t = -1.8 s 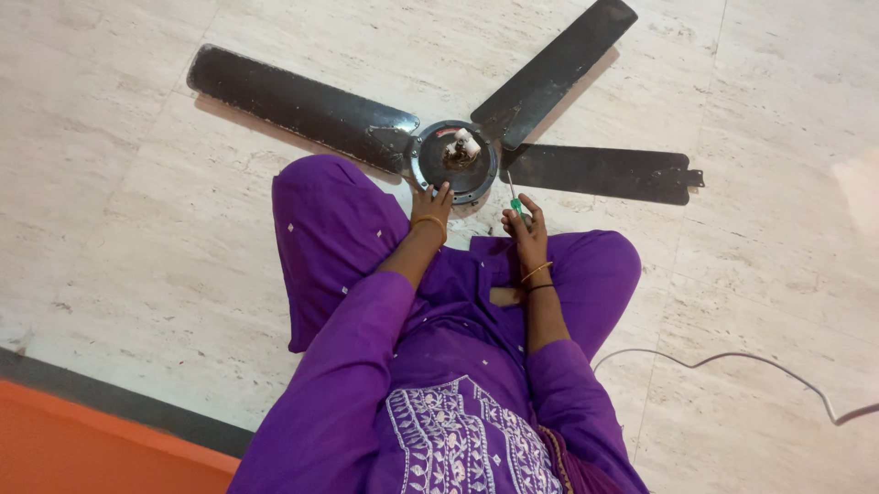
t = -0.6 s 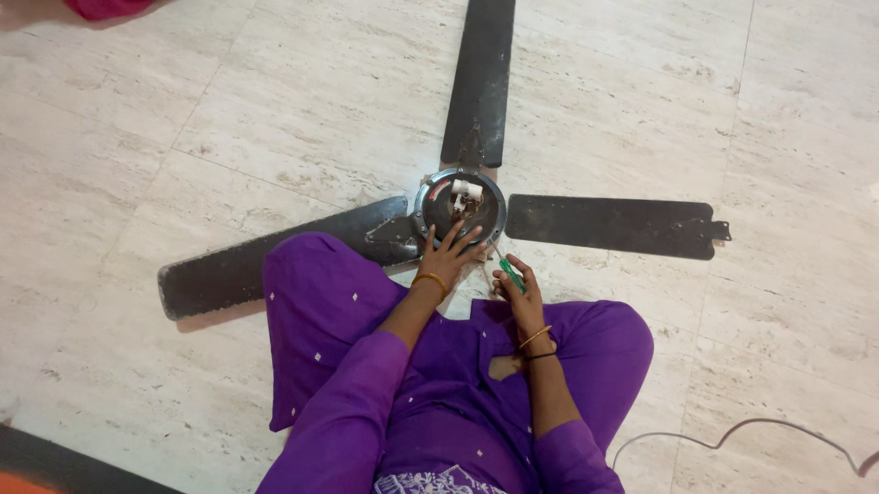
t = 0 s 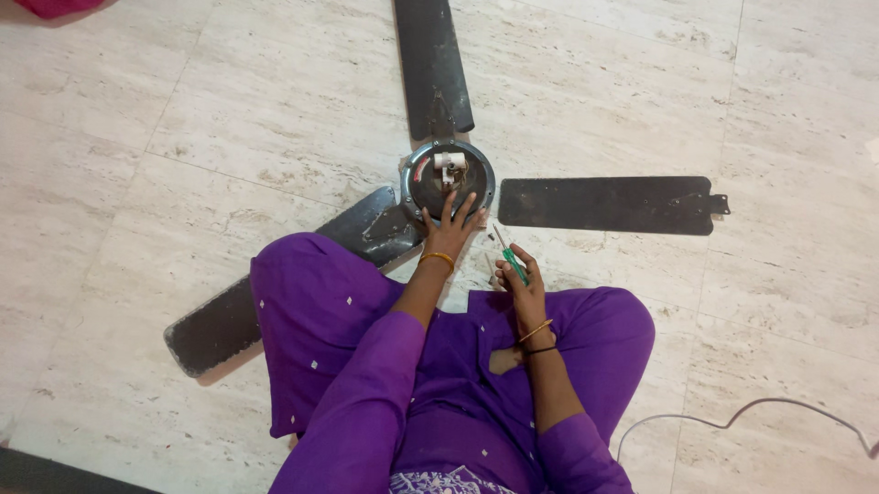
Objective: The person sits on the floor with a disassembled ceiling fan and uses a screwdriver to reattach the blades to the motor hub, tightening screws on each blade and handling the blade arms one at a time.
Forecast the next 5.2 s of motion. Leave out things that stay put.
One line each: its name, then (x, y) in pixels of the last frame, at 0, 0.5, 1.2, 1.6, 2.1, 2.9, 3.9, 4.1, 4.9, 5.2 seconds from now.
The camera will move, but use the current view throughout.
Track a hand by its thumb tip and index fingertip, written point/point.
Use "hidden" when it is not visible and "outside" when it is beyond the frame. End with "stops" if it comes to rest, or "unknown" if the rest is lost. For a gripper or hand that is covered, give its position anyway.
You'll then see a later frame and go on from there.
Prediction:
black fan blade with gold ornament: (608, 204) (608, 204) (608, 204) (611, 205) (609, 210) (595, 216) (591, 221) (591, 220) (588, 218) (581, 214)
green-handled screwdriver: (511, 258) (512, 257) (545, 224) (520, 223) (524, 239) (586, 229) (619, 232) (621, 232) (605, 235) (591, 239)
left hand: (451, 231)/(486, 203) (447, 229)/(475, 200) (444, 231)/(417, 169) (449, 228)/(419, 169) (453, 229)/(426, 185) (484, 276)/(489, 240) (488, 282)/(497, 250) (492, 277)/(493, 249) (499, 263)/(488, 212) (498, 264)/(478, 216)
right hand: (507, 266)/(513, 248) (507, 264)/(517, 245) (529, 223)/(535, 216) (513, 236)/(521, 207) (515, 258)/(532, 220) (566, 225)/(574, 216) (592, 216)/(628, 223) (592, 216)/(629, 224) (582, 214)/(609, 223) (576, 216)/(594, 222)

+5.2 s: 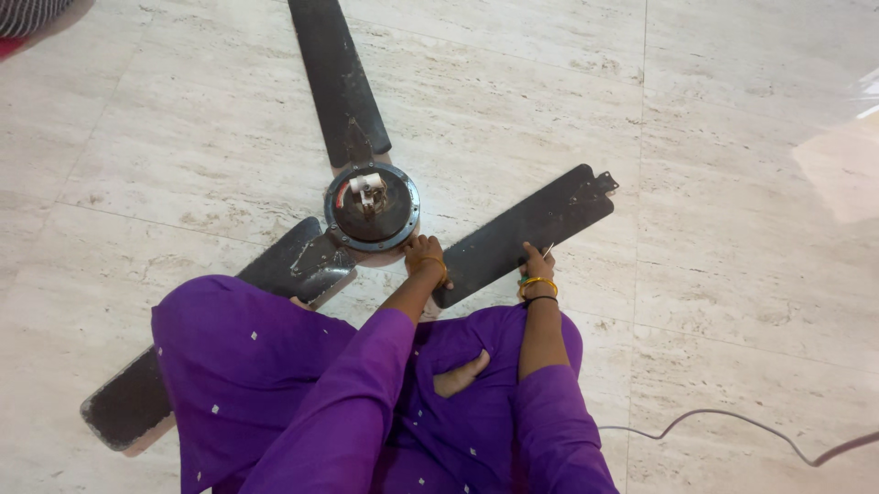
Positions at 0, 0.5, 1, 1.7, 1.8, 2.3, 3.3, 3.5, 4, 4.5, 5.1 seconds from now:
black fan blade with gold ornament: (522, 235) (534, 222) (555, 193) (546, 189) (582, 140) (542, 266) (562, 279) (568, 273) (560, 256) stops
green-handled screwdriver: (541, 258) (533, 255) (537, 268) (584, 245) (597, 239) (553, 309) (484, 330) (515, 295) (521, 275) stops
left hand: (454, 289)/(430, 243) (475, 275)/(482, 269) (472, 296)/(465, 273) (486, 309)/(467, 265) (491, 304)/(470, 261) (411, 244)/(442, 246) (457, 258)/(456, 262) (462, 256)/(458, 260) (465, 253)/(468, 257) (421, 201)/(413, 177) (408, 208)/(416, 197)
right hand: (523, 237)/(543, 241) (560, 215)/(539, 228) (539, 229)/(544, 215) (543, 232)/(550, 215) (567, 225)/(583, 204) (548, 299)/(540, 288) (468, 331)/(476, 322) (501, 293)/(503, 283) (501, 266)/(514, 251) stops

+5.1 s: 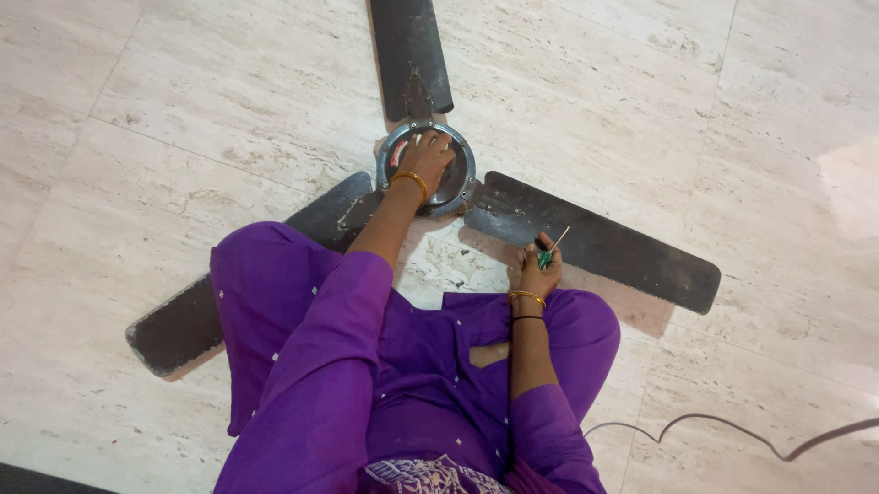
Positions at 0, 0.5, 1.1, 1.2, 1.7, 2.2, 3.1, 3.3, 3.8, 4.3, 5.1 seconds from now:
black fan blade with gold ornament: (593, 243) (596, 247) (587, 276) (590, 277) (591, 292) (593, 296) (586, 305) (588, 304) (589, 304) (593, 295) (591, 296)
green-handled screwdriver: (547, 255) (542, 260) (538, 282) (537, 283) (527, 292) (555, 237) (549, 235) stops
left hand: (442, 168)/(451, 157) (437, 173)/(445, 170) (450, 186)/(459, 169) (464, 205)/(463, 188) (478, 237)/(468, 220) (479, 245)/(468, 224) (476, 247)/(470, 232) (476, 248)/(470, 234) (477, 252)/(470, 238) (483, 253)/(475, 239) (446, 258)/(445, 250)
right hand: (530, 241)/(544, 231) (528, 247)/(543, 233) (522, 273)/(543, 258) (524, 275)/(544, 260) (513, 284)/(528, 269) (545, 235)/(546, 218) (540, 237)/(544, 227) (541, 236)/(544, 225) (541, 239)/(545, 228) (543, 233)/(548, 221) (542, 232)/(546, 220)

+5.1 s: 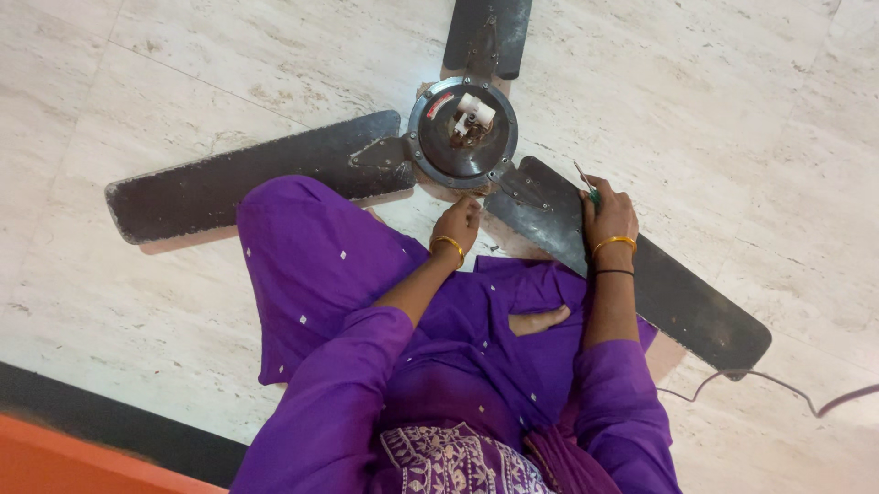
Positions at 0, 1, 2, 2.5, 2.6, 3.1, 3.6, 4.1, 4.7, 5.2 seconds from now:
green-handled screwdriver: (592, 192) (588, 192) (585, 189) (583, 189) (582, 188) (571, 185) (510, 184) (504, 182) (516, 172) (519, 173)
left hand: (477, 212)/(476, 204) (481, 221)/(477, 216) (483, 176)/(483, 174) (486, 180)/(489, 177) (489, 181)/(490, 179) (489, 178)/(497, 168) (480, 168)/(499, 126) (488, 174)/(491, 126) (507, 202)/(499, 189) (522, 195)/(517, 180)
right hand: (583, 193)/(588, 180) (579, 195)/(586, 181) (578, 191)/(584, 178) (576, 190)/(582, 177) (576, 191)/(582, 178) (566, 187)/(569, 176) (508, 185)/(508, 173) (500, 184)/(503, 170) (503, 171)/(509, 168) (510, 172)/(522, 167)

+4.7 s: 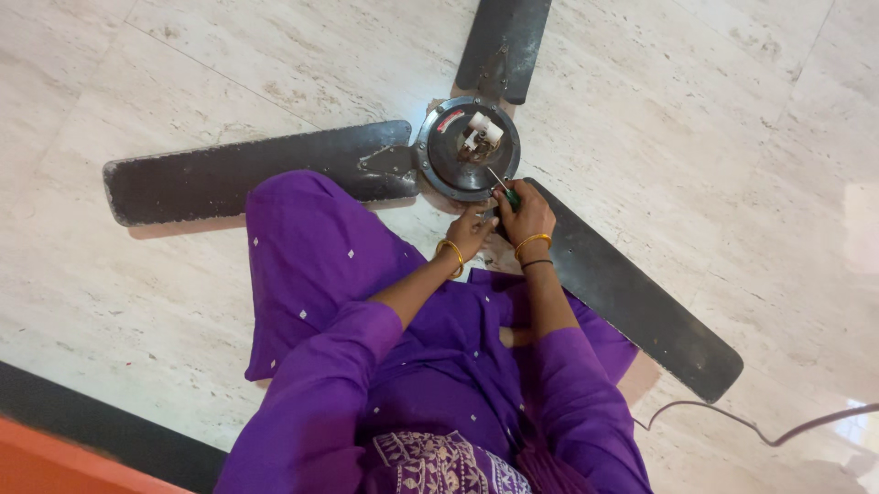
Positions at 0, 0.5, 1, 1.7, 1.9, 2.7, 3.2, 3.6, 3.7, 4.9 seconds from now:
green-handled screwdriver: (508, 193) (511, 195) (514, 192) (512, 192) (511, 196) (580, 239) (585, 260) (568, 258) (559, 254) (570, 252)
left hand: (496, 222)/(489, 209) (511, 217)/(507, 202) (513, 217)/(511, 205) (510, 219)/(507, 209) (510, 220)/(507, 209) (514, 218)/(508, 208) (500, 261)/(499, 248) (481, 249)/(484, 246) (487, 241)/(484, 239) (514, 259)/(519, 248)
right hand: (496, 192)/(502, 189) (503, 193)/(514, 190) (503, 191)/(521, 195) (498, 193)/(514, 191) (496, 193)/(517, 196) (566, 224)/(578, 231) (578, 245)/(585, 253) (560, 244)/(565, 247) (548, 243)/(553, 239) (566, 242)/(574, 230)

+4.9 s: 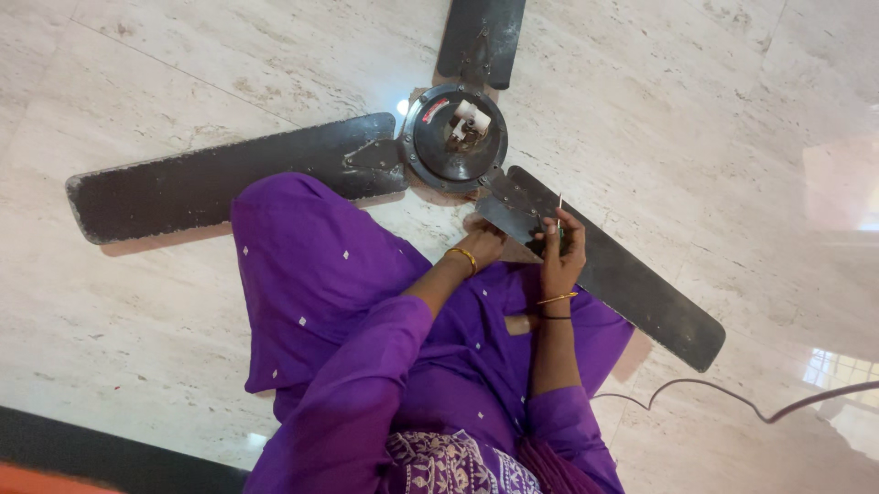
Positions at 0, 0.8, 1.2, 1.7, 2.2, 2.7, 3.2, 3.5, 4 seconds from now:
green-handled screwdriver: (558, 233) (494, 223) (531, 210) (525, 170) (518, 170) (516, 172) stops
left hand: (501, 244)/(505, 232) (483, 232)/(486, 224) (482, 207)/(473, 205) (496, 214)/(490, 199) (500, 216)/(500, 218) stops
right hand: (553, 225)/(560, 211) (486, 238)/(492, 231) (513, 207)/(516, 200) (511, 170)/(523, 160) (508, 172)/(523, 152) (503, 175)/(517, 156) (504, 173)/(513, 169) stops

